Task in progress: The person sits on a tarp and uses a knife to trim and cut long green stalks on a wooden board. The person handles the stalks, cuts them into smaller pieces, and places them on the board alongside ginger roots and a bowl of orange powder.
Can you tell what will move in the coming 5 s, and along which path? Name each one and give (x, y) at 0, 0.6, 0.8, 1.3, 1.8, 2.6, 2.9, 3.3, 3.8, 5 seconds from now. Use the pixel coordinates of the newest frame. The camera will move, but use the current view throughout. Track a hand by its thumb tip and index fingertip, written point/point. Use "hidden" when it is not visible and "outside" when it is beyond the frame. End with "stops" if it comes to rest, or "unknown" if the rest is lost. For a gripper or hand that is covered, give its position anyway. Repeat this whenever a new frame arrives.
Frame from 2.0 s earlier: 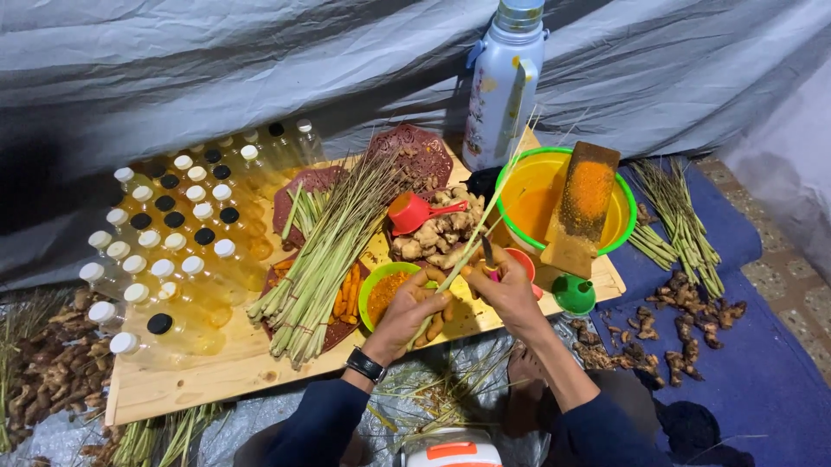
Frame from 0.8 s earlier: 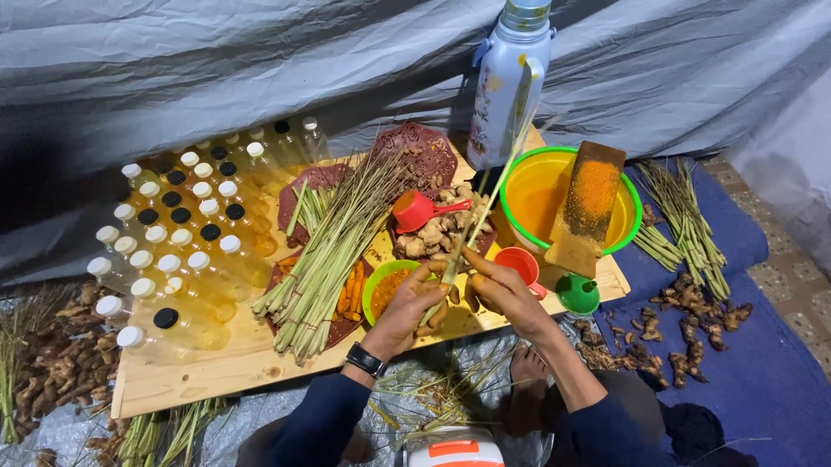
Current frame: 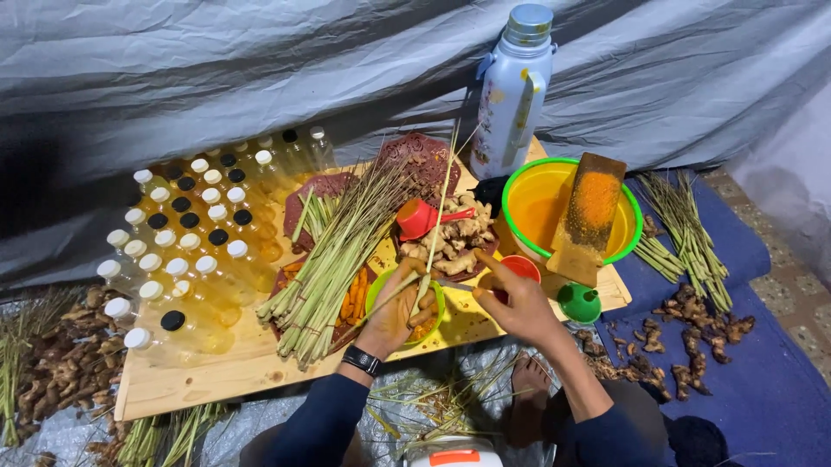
small knife with pink handle: (465, 288) (466, 294) (465, 291) (461, 288) (528, 251) (524, 261) (521, 261) (510, 270) (512, 275) (472, 335)
single lemongrass stalk: (435, 239) (453, 247) (452, 243) (474, 245) (450, 245) (509, 269) (506, 266) (490, 257) (480, 276) (463, 306)
left hand: (407, 266)/(423, 271) (450, 297)/(410, 254) (452, 303)/(445, 283) (461, 297)/(457, 308) (445, 298)/(442, 306) (477, 330)/(482, 289) (475, 328)/(481, 286) (463, 323)/(468, 283) (463, 342)/(463, 302) (438, 363)/(448, 326)
right hand: (475, 296)/(474, 256) (472, 301)/(469, 262) (471, 296)/(470, 269) (468, 295)/(475, 297) (525, 264)/(531, 264) (501, 268)/(501, 274) (498, 273)/(499, 280) (490, 270)/(490, 280) (500, 281)/(499, 289) (482, 343)/(490, 351)

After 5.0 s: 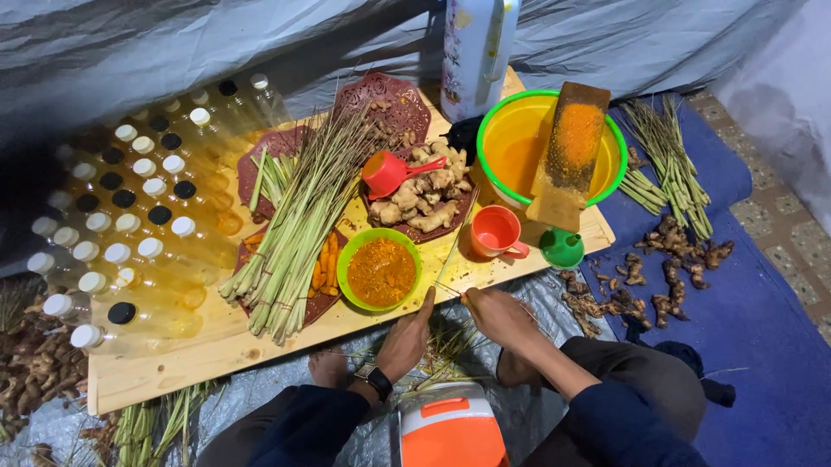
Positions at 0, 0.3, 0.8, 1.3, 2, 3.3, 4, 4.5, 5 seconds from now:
small knife with pink handle: (456, 293) (455, 295) (455, 295) (455, 296) (454, 297) (454, 304) (468, 311) (456, 300) (452, 301)
right hand: (466, 301)/(475, 308) (466, 304)/(474, 310) (470, 308)/(476, 313) (475, 310)/(476, 313) (475, 313)/(475, 315) (476, 321)/(478, 321) (486, 327)/(491, 330) (473, 313)/(484, 316) (474, 315)/(476, 315)

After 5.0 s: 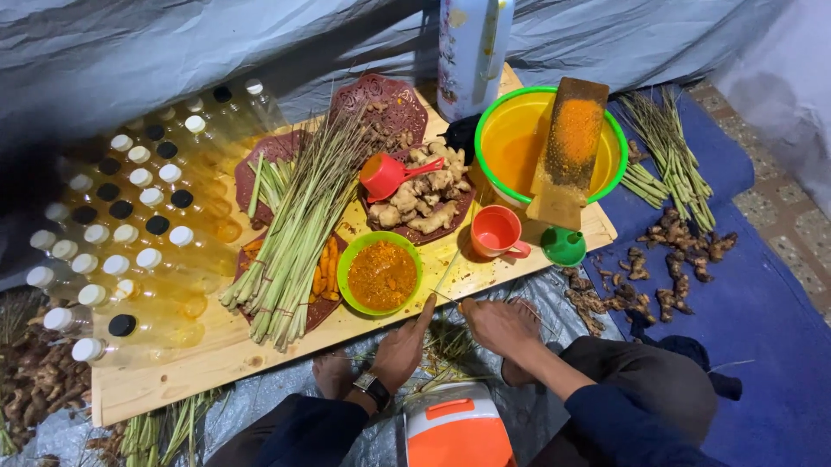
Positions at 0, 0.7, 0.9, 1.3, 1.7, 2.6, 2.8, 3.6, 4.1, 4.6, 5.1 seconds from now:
small knife with pink handle: (452, 301) (454, 305) (455, 302) (479, 271) (485, 260) (434, 214) (423, 201) (413, 183) (411, 184) (413, 174) (410, 176)
single lemongrass stalk: (441, 279) (438, 283) (438, 315) (442, 288) (439, 293) (388, 280) hidden hidden hidden hidden hidden
left hand: (420, 334)/(428, 294) (418, 337)/(419, 298) (434, 335)/(425, 302) (434, 301)/(426, 274) (427, 320)/(418, 314) (373, 301)/(387, 299) (309, 246)/(317, 244) (247, 186)/(232, 169) (279, 125)/(284, 96) unknown
right hand: (474, 315)/(477, 315) (477, 320)/(480, 318) (476, 317)/(482, 319) (484, 286)/(488, 296) (491, 283)/(496, 288) (439, 232)/(437, 261) (429, 219)/(427, 246) (423, 205)/(427, 218) (424, 208)/(424, 220) (420, 193)/(419, 222) (418, 191)/(424, 222)

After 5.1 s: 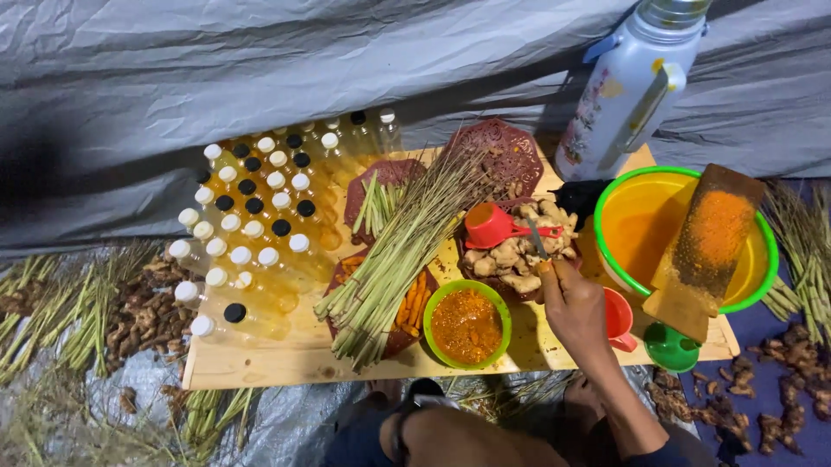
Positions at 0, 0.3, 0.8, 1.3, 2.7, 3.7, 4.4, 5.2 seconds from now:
small knife with pink handle: (539, 245) (552, 245) (556, 240) (561, 243) (555, 248) stops
bunch of lemongrass stalks: hidden hidden hidden hidden hidden (384, 254) (365, 225) (376, 237)
left hand: outside (335, 249)/(356, 269) (355, 199)/(358, 199) (358, 221)/(356, 207) (374, 222)/(360, 218) (359, 286)/(351, 288) (341, 273)/(347, 286) (363, 266)/(368, 263)
right hand: (545, 263)/(542, 294) (557, 268)/(552, 289) (561, 261)/(557, 287) (565, 263)/(563, 286) (559, 266)/(557, 294) (558, 275)/(556, 297) stops

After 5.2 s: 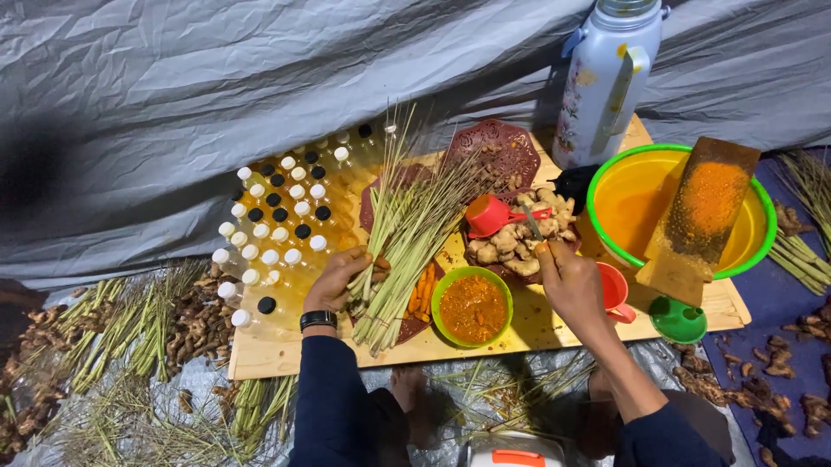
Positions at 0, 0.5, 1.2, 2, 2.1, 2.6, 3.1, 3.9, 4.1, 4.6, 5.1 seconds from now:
small knife with pink handle: (535, 230) (536, 227) (509, 257) (500, 263) (505, 259) (544, 246) (560, 254) (541, 273) (524, 278) (525, 280) (514, 275)
bunch of lemongrass stalks: (380, 231) (398, 236) (439, 227) (456, 223) (458, 225) (495, 233) (529, 234) (494, 227) (486, 224) stops
left hand: (369, 256)/(375, 254) (403, 267)/(406, 256) (450, 265)/(453, 249) (473, 255)/(472, 247) (468, 254)/(470, 246) (505, 273)/(506, 253) (519, 282)/(524, 260) (497, 251)/(507, 249) (495, 240)/(508, 243) (492, 247)/(505, 256) (485, 244)/(495, 260)
right hand: (542, 248)/(542, 270) (540, 247)/(540, 267) (492, 272)/(509, 295) (484, 276)/(493, 287) (493, 269)/(501, 291) (520, 242)/(519, 267) (544, 253)/(542, 271) (521, 273)/(522, 249) (505, 286)/(507, 256) (502, 281)/(503, 267) (500, 287)/(502, 262)

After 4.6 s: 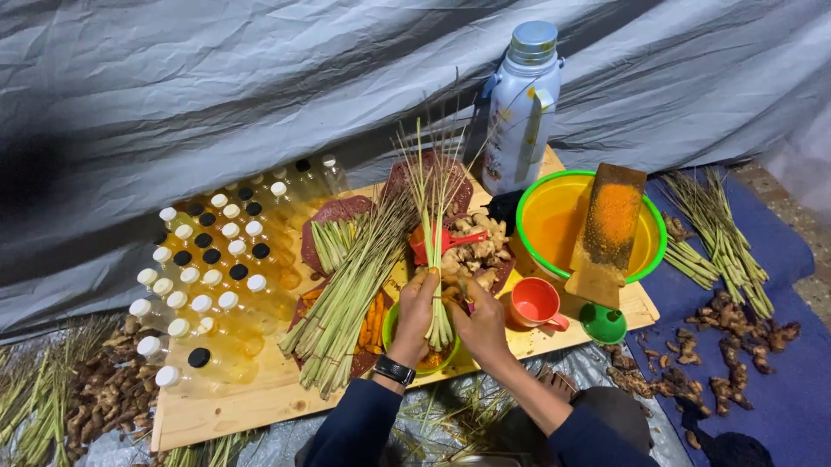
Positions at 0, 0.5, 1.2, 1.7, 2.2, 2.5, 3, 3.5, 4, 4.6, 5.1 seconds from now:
small knife with pink handle: (465, 297) (456, 293) (433, 326) (438, 322) (478, 275) (494, 268) (513, 266) (496, 274) (514, 246) stops
bunch of lemongrass stalks: (432, 246) (429, 245) (354, 255) (323, 248) (413, 254) (413, 253) (431, 255) (429, 251) (315, 222) (312, 244) (350, 252)
left hand: (433, 269)/(445, 277) (426, 268)/(437, 281) (373, 268)/(379, 263) (338, 255)/(338, 259) (441, 283)/(445, 291) (446, 292)/(450, 285) (442, 288)/(449, 290) (442, 285)/(445, 283) (321, 246)/(346, 248) (329, 256)/(333, 247) (346, 278)/(335, 268)
right hand: (445, 301)/(444, 287) (444, 306)/(443, 283) (418, 341)/(419, 299) (414, 336)/(414, 301) (452, 293)/(450, 263) (460, 284)/(457, 279) (463, 292)/(473, 262) (461, 297)/(462, 285) (511, 256)/(510, 249) (514, 250)/(510, 243) (512, 257)/(508, 243)

